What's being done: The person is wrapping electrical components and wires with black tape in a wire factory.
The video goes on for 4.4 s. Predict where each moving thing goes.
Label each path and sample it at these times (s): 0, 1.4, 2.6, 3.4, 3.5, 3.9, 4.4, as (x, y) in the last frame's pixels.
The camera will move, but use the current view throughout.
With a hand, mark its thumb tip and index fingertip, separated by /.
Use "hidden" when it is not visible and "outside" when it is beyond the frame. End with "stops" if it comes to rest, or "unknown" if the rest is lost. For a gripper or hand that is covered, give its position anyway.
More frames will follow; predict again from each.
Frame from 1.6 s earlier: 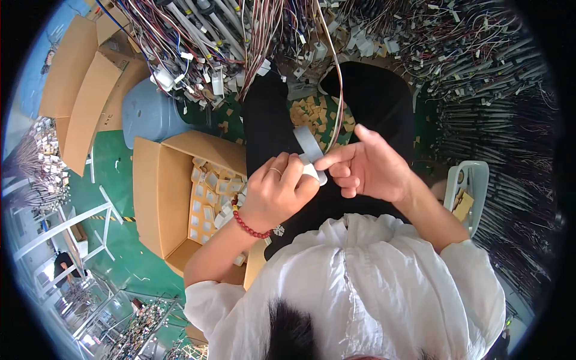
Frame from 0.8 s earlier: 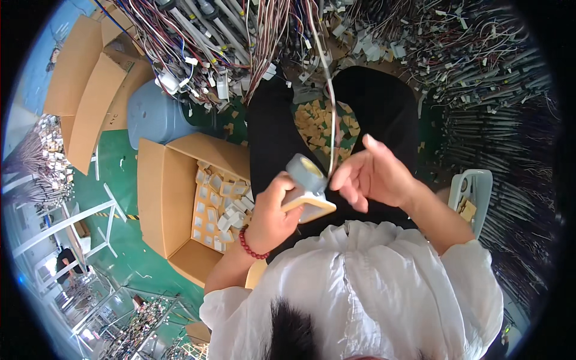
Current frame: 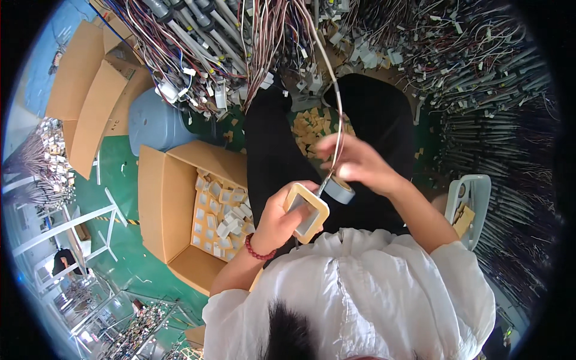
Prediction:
gray tape roll: (338, 190) (399, 152) stops
white plastic cover with yellow rim: hidden hidden (215, 189) (286, 197) (291, 198) (301, 210) (302, 212)
red and white wire lead: hidden hidden (308, 78) (331, 65) (347, 70) (371, 92) (374, 92)
left hand: (310, 206)/(311, 189) (271, 70)/(264, 68) (212, 191)/(208, 192) (282, 198)/(263, 191) (287, 199)/(269, 193) (296, 208)/(279, 198) (299, 210)/(282, 197)
right hand: (340, 174)/(321, 154) (384, 155)/(380, 134) (283, 150)/(282, 156) (280, 181)/(281, 171) (291, 189)/(291, 181) (308, 205)/(308, 196) (316, 207)/(314, 203)

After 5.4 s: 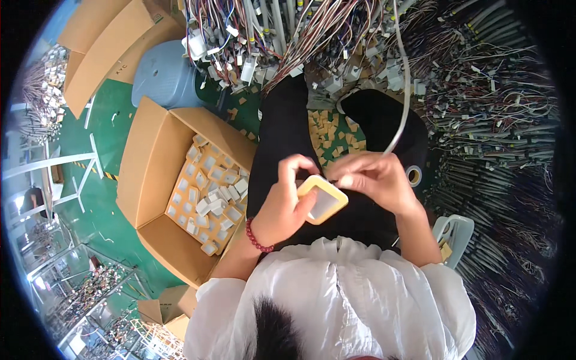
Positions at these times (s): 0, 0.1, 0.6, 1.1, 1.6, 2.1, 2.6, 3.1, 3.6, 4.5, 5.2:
white plastic cover with yellow rim: (322, 199) (327, 198) (318, 185) (323, 169) (350, 112) (359, 111) (372, 119) (335, 112) (353, 123) (370, 135) (368, 126)
red and white wire lead: (407, 94) (384, 102) (389, 108) (373, 105) (353, 88) (363, 90) (375, 91) (344, 85) (361, 95) (375, 73) (372, 80)
left hand: (313, 192)/(307, 164) (321, 195)/(314, 155) (315, 180)/(316, 172) (319, 173)/(319, 167) (319, 182)/(324, 183) (288, 155)/(335, 150) (325, 175)/(344, 156) (309, 190)/(331, 164) (293, 197)/(316, 168) (331, 176)/(329, 165) (340, 166)/(346, 169)
right hand: (341, 182)/(337, 179) (344, 167)/(333, 172) (335, 171)/(326, 171) (322, 182)/(322, 164) (349, 144)/(357, 133) (343, 158)/(335, 165) (333, 172)/(332, 163) (356, 155)/(347, 139) (342, 169)/(336, 161) (353, 182)/(359, 180) (427, 231)/(427, 238)

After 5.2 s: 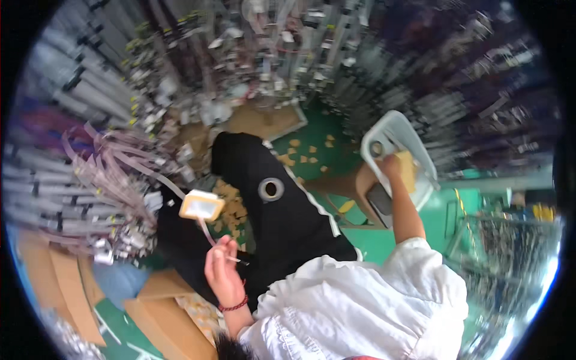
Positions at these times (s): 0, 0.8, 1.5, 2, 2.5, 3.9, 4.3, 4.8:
white plastic cover with yellow rim: (202, 206) (181, 218) (180, 227) (181, 223) (180, 222) (192, 216) (188, 221) (190, 227)
red and white wire lead: (167, 182) (161, 199) (158, 206) (164, 200) (164, 200) (170, 196) (167, 200) (163, 207)
dark gray adhesive foam pad: hidden (214, 240) (220, 241) (223, 242) (229, 201) (214, 248) (217, 250) (221, 249)
left hand: (214, 252)/(223, 246) (205, 252)/(213, 245) (210, 262)/(219, 256) (215, 255)/(222, 248) (208, 256)/(214, 249) (219, 257)/(230, 254) (224, 256)/(235, 254) (170, 242)/(169, 220)
right hand: (376, 160)/(384, 162) (219, 246)/(215, 234) (226, 240)/(229, 241) (226, 245)/(229, 244) (238, 193)/(233, 197) (219, 239)/(210, 246) (214, 248)/(212, 252) (217, 242)/(214, 253)

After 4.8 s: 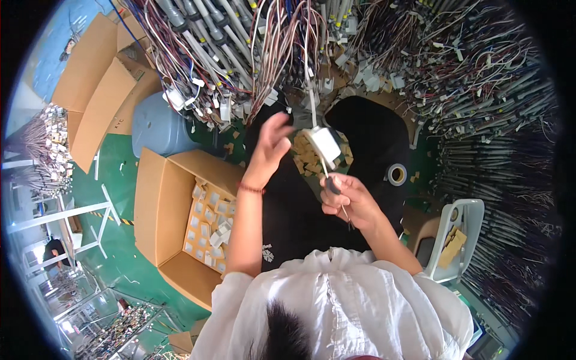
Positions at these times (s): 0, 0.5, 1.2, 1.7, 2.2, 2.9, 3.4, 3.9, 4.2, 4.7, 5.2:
gray tape roll: (396, 175) (396, 175) (396, 175) (396, 175) (396, 175) (373, 185) (341, 206) (338, 203) (342, 208) (342, 201) (355, 223)
white plastic cover with yellow rim: (322, 145) (326, 173) (313, 210) (317, 209) (320, 209) (319, 189) (311, 194) (316, 225) (315, 226) (315, 215) (310, 220)
red and white wire lead: (313, 108) (302, 113) (338, 122) (341, 120) (369, 106) (326, 120) (325, 123) (344, 131) (348, 131) stops
dark gray adhesive foam pad: (333, 185) (330, 172) hidden hidden hidden hidden hidden hidden hidden hidden hidden
left hand: (285, 141)/(290, 122) (331, 179)/(330, 163) (320, 206)/(295, 154) (321, 207)/(293, 151) (323, 200)/(301, 157) (314, 183)/(324, 177) (326, 199)/(324, 194) (321, 228)/(299, 146) (319, 229)/(303, 145) (318, 219)/(321, 193) (313, 208)/(310, 199)
right hand: (337, 177)/(322, 184) (330, 183)/(332, 178) (313, 191)/(309, 185) (318, 193)/(310, 187) (322, 182)/(317, 173) (368, 203)/(371, 169) (336, 226)/(337, 189) (343, 229)/(323, 191) (348, 236)/(326, 208) (344, 228)/(323, 178) (366, 246)/(334, 216)

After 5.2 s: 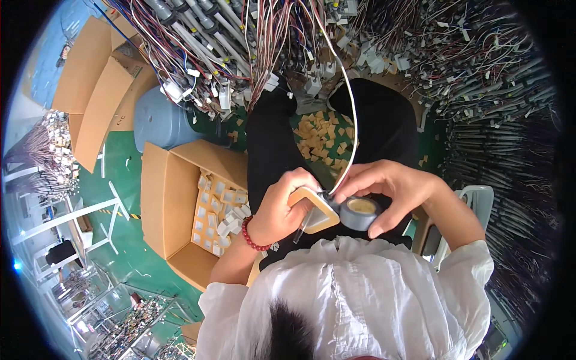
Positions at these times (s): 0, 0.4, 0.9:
gray tape roll: (360, 212) (349, 192) (326, 165)
white plastic cover with yellow rim: (314, 209) (314, 189) (309, 191)
left hand: (317, 196)/(313, 186) (308, 184)/(305, 181) (296, 187)/(292, 193)
right hand: (371, 236)/(338, 205) (362, 190)/(333, 189) (358, 176)/(345, 198)

